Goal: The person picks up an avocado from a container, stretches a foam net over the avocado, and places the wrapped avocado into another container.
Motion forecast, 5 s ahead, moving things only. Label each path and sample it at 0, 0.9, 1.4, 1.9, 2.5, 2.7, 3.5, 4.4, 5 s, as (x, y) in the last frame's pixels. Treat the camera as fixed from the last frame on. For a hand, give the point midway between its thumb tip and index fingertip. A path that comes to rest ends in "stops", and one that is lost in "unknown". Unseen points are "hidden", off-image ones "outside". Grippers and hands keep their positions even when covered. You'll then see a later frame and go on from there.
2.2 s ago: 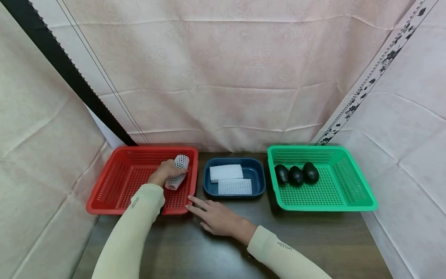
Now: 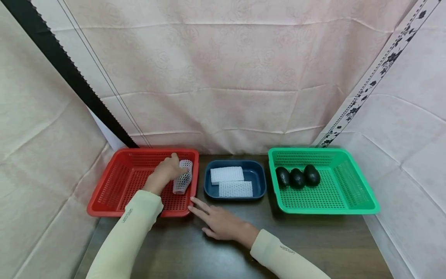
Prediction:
left hand: (179, 163) (193, 164) (204, 172) (216, 185) (221, 196) stops
right hand: (194, 220) (221, 202) (244, 192) (264, 187) (280, 181) (284, 180) (300, 169) (314, 163) (312, 167)

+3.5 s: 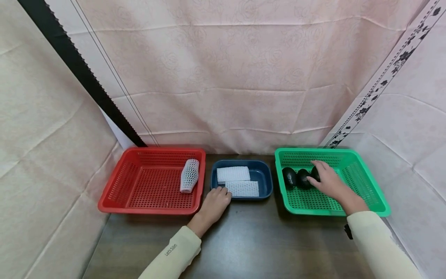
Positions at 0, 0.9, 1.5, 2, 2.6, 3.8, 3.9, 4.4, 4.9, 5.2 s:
dark avocado: (316, 174) (316, 174) (319, 176) (319, 176) (323, 171) (311, 166) (307, 167) (289, 176) (274, 189) (265, 199)
right hand: (308, 169) (322, 164) (319, 168) (318, 170) (321, 165) (305, 165) (302, 166) (284, 175) (267, 189) (259, 199)

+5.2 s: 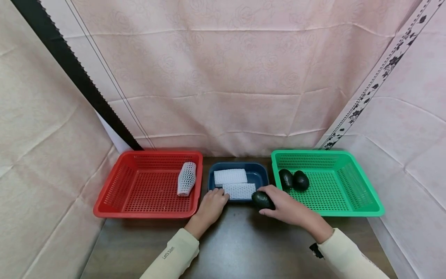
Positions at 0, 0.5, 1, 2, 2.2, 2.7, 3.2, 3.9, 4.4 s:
dark avocado: (263, 201) (255, 217) (257, 222) (258, 223) stops
left hand: (226, 199) (226, 199) (225, 199) (226, 199) (225, 199) (225, 199) (225, 199) (226, 193) (227, 182)
right hand: (256, 200) (250, 217) (252, 222) (252, 222) (252, 222) (252, 224) (252, 216) (251, 195) (250, 189)

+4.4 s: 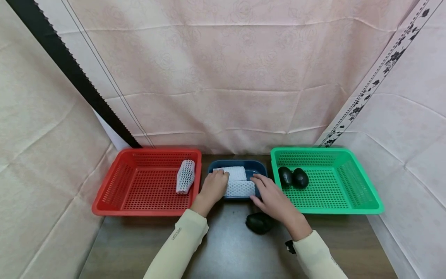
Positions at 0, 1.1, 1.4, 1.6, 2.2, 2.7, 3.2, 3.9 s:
white foam net: (231, 174) (232, 173) (232, 173) (231, 172) (233, 168) (236, 165) (242, 171) (245, 178)
left hand: (226, 180) (227, 178) (226, 177) (225, 177) (225, 169) (226, 167) (231, 170) (237, 175)
right hand: (249, 187) (246, 186) (247, 186) (247, 187) (251, 179) (255, 174) (253, 174) (254, 178)

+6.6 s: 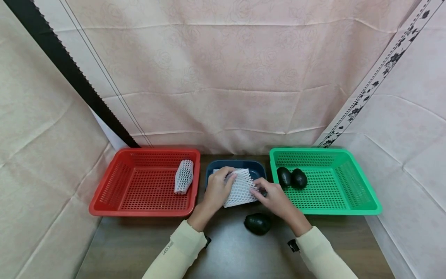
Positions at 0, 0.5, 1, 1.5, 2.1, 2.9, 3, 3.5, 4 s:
white foam net: (240, 188) (239, 190) (240, 183) (240, 185) (236, 184) (232, 183) stops
left hand: (236, 172) (235, 176) (240, 180) (240, 185) (233, 185) (227, 184) stops
right hand: (250, 189) (250, 188) (248, 183) (247, 182) (253, 194) (251, 219) (252, 220) (256, 223) (255, 217)

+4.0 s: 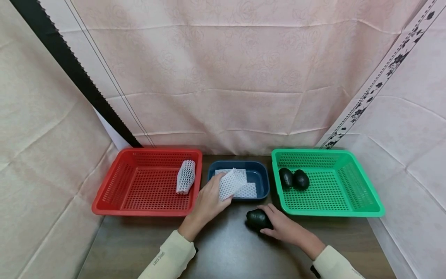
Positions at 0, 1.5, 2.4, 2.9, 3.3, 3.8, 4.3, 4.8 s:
dark avocado: (259, 220) (262, 181) (255, 185) (251, 188) (248, 190) (245, 192) stops
white foam net: (232, 184) (236, 185) (240, 188) (240, 190) (241, 191) (242, 192) stops
left hand: (228, 184) (232, 186) (237, 188) (237, 190) (238, 190) stops
right hand: (256, 218) (262, 180) (250, 185) (251, 187) (249, 189) (247, 190) (247, 191) (251, 189)

